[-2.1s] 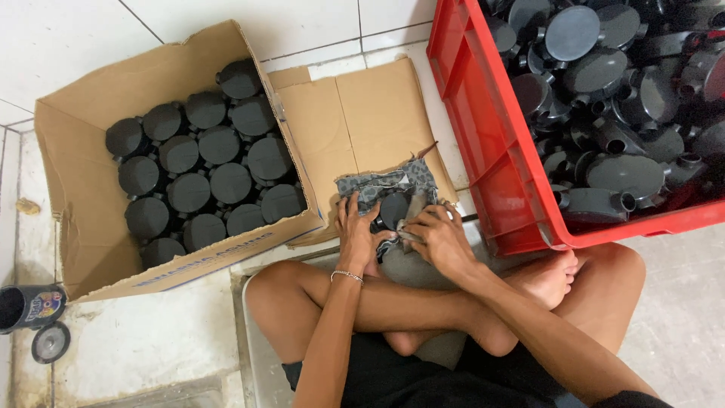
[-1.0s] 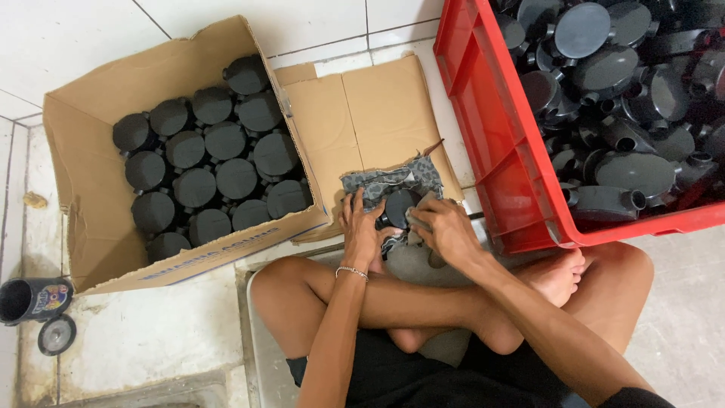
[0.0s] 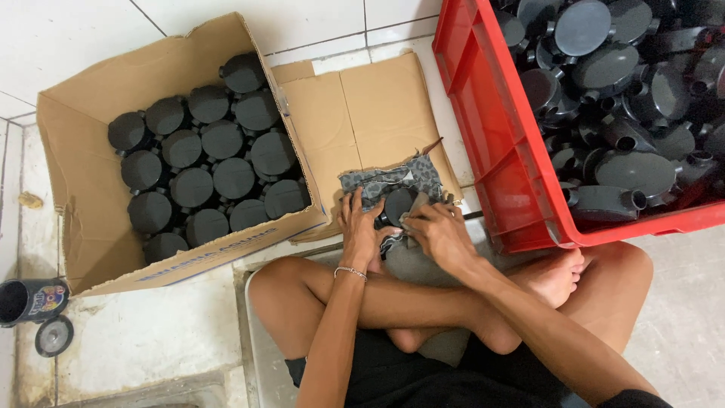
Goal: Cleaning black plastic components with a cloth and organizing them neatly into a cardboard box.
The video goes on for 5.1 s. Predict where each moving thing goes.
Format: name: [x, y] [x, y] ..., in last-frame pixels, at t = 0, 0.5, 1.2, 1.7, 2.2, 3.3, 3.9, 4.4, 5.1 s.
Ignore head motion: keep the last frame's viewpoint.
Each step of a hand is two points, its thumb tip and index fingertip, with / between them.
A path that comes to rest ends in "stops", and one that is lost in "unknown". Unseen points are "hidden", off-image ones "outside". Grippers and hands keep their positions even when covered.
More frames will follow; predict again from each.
grey-beige wiping cloth: [419, 213] [425, 198] [418, 208] [420, 191] [414, 205] [418, 212] [417, 190] [417, 208] [423, 191]
right hand: [414, 234]/[406, 227] [404, 196]/[398, 197] [412, 236]/[404, 239] [400, 189]/[395, 193] [413, 236]/[405, 228] [417, 235]/[408, 225] [406, 197]/[402, 186] [415, 232]/[409, 230] [396, 203]/[390, 207]

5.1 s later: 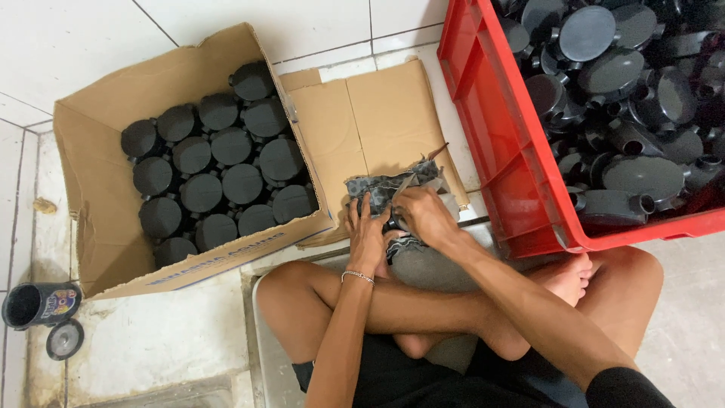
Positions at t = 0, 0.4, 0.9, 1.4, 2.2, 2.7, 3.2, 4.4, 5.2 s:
round black plastic component: [397, 213] [400, 211] [405, 210] [397, 214] [407, 209] [410, 207] [404, 215] stops
grey-beige wiping cloth: [428, 195] [420, 213] [430, 230] [414, 197] [436, 225] [442, 222] [437, 223] [425, 220] [424, 221]
left hand: [406, 233]/[393, 206] [404, 232]/[393, 206] [404, 231]/[393, 205] [405, 232]/[394, 207] [415, 236]/[393, 201] [416, 218]/[398, 193] [394, 203]/[387, 212] [413, 235]/[385, 194] [410, 236]/[384, 194]
right hand: [401, 207]/[395, 211] [414, 239]/[410, 242] [427, 214]/[421, 210] [402, 214]/[398, 215] [428, 208]/[433, 197] [435, 200]/[437, 188] [434, 197]/[439, 185] [419, 234]/[416, 218] [416, 232]/[412, 214]

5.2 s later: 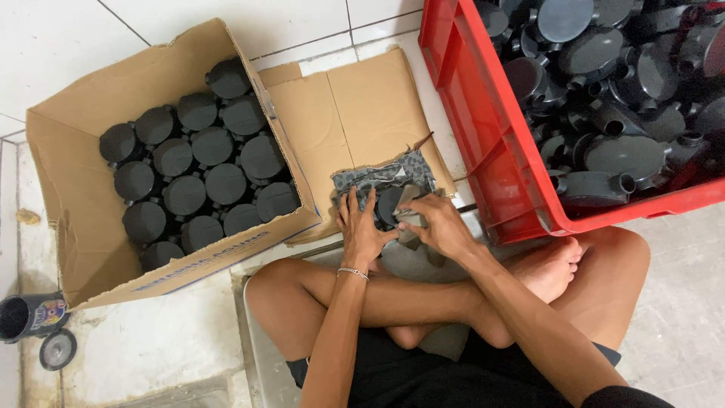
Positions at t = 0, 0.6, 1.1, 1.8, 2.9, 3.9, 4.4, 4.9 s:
grey-beige wiping cloth: [412, 215] [396, 202] [419, 221] [411, 212] [420, 221] [421, 220] [421, 217] [416, 206]
left hand: [401, 230]/[372, 190] [403, 231]/[373, 189] [405, 228]/[374, 188] [404, 229]/[373, 188] [407, 228]/[374, 188] [407, 229]/[377, 190] [398, 216]/[377, 187] [394, 219]/[386, 194]
right hand: [405, 226]/[400, 209] [391, 216]/[382, 201] [414, 207]/[412, 197] [404, 229]/[401, 222] [418, 223]/[413, 211] [411, 207]/[420, 186] [415, 191]/[430, 172] [406, 208]/[404, 187]

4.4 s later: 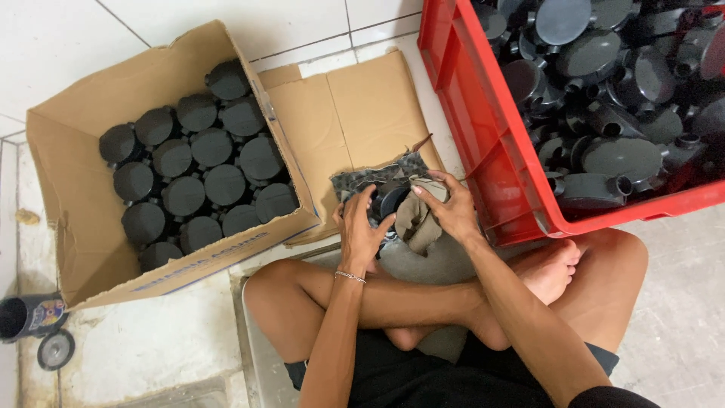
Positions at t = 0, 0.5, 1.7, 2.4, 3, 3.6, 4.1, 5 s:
grey-beige wiping cloth: [418, 218] [413, 206] [403, 202] [426, 220] [408, 208] [417, 215] [418, 216] [426, 213]
right hand: [413, 191]/[428, 172] [403, 208]/[401, 188] [395, 208]/[389, 195] [418, 196]/[418, 185] [398, 205]/[393, 190] [411, 200]/[409, 184] [408, 197]/[408, 183] [418, 190]/[423, 177]

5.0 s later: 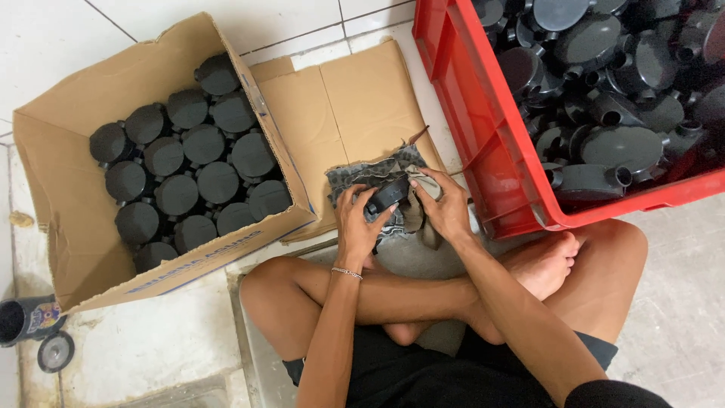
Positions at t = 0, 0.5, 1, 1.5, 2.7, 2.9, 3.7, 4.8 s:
round black plastic component: [386, 196] [375, 201] [374, 204] [381, 199] [382, 202] [382, 201] [373, 204] [376, 194]
grey-beige wiping cloth: [421, 207] [403, 197] [399, 197] [412, 196] [407, 193] [408, 192] [402, 200] [424, 178]
left hand: [394, 207]/[377, 190] [385, 211]/[374, 190] [385, 212]/[374, 191] [387, 206]/[374, 189] [393, 211]/[380, 188] [395, 209]/[380, 189] [384, 212]/[372, 191] [371, 216]/[378, 186]
right hand: [413, 184]/[418, 171] [392, 200]/[392, 181] [391, 205]/[388, 187] [403, 192]/[404, 175] [396, 197]/[397, 183] [398, 195]/[399, 179] [393, 201]/[392, 185] [379, 220]/[387, 179]

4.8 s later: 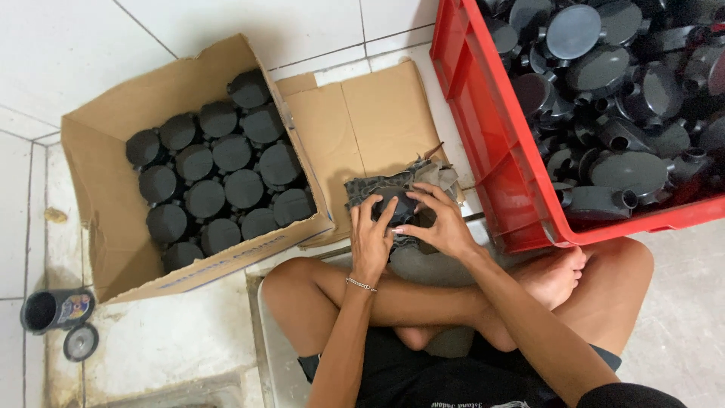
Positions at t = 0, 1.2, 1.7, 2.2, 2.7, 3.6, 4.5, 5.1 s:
round black plastic component: [394, 206] [286, 179] [229, 195] [227, 219] [238, 231] [240, 238] [237, 243] hidden
left hand: [388, 227]/[397, 198] [315, 203]/[273, 169] [256, 211]/[222, 186] [248, 231]/[225, 214] [256, 246]/[238, 229] [251, 244]/[239, 224] [314, 201]/[313, 205] [522, 136]/[523, 129]
right hand: [397, 231]/[405, 192] [321, 205]/[295, 160] [263, 216]/[227, 176] [260, 236]/[230, 200] [273, 246]/[241, 218] [270, 250]/[244, 221] [330, 199]/[331, 194] [536, 150]/[539, 125]

